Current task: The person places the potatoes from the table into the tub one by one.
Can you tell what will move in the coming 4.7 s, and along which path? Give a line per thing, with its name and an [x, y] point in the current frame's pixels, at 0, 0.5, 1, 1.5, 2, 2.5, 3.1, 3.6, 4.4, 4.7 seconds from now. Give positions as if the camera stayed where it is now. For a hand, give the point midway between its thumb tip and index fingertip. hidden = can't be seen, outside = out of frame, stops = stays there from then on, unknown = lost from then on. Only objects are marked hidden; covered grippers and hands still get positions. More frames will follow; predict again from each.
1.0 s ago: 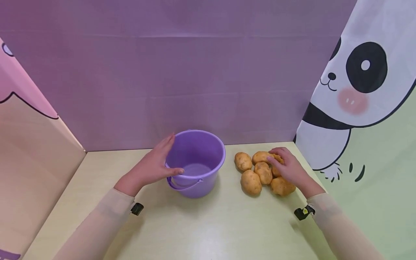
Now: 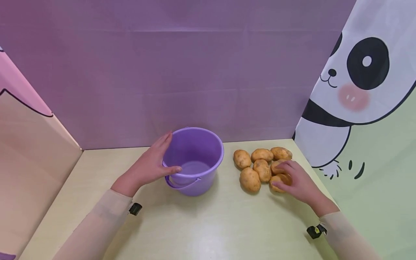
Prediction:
yellow-brown potato: [281, 183] [281, 183] [281, 184] [281, 184] [278, 179] [269, 170] [260, 157] [251, 150] [234, 141] [227, 139]
right hand: [266, 175] [268, 181] [266, 183] [266, 183] [264, 177] [256, 170] [247, 159] [237, 152] [222, 144] [215, 143]

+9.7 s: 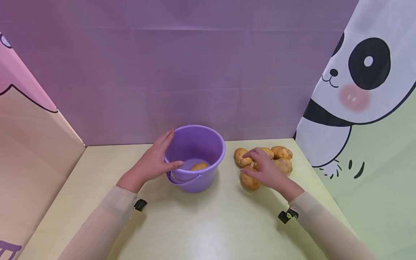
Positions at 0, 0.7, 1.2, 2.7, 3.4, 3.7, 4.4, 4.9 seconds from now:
yellow-brown potato: [250, 178] [250, 178] [249, 178] [247, 178] [247, 175] [247, 172] [247, 159] [246, 151]
right hand: [235, 164] [237, 171] [236, 175] [235, 177] [236, 173] [236, 170] [237, 156] [235, 150]

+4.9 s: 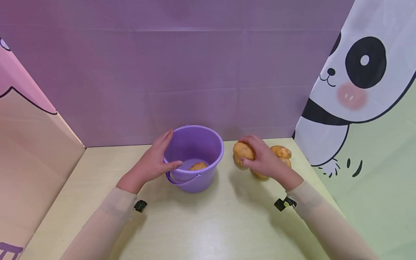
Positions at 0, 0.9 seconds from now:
yellow-brown potato: [244, 151] [237, 139]
right hand: [233, 150] [226, 138]

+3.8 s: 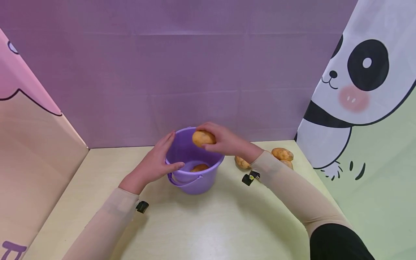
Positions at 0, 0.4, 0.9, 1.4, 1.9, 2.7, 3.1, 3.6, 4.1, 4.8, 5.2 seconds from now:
yellow-brown potato: [204, 139] [202, 140] [199, 140] [189, 167] stops
right hand: [194, 139] [192, 139] [190, 141] [189, 142] [194, 140] [227, 141] [236, 149] [245, 159] [248, 162] [247, 165] [247, 167]

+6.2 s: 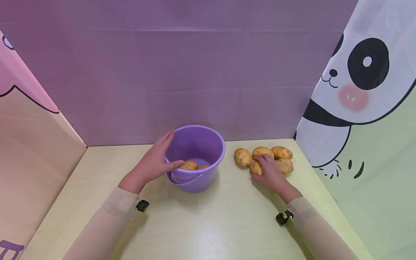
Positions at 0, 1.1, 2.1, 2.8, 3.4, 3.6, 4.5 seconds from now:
yellow-brown potato: [258, 168] [257, 163] [252, 154] [247, 149] [245, 142] [244, 142] [233, 134]
right hand: [246, 165] [245, 160] [239, 152] [235, 147] [232, 141] [230, 140] [219, 133]

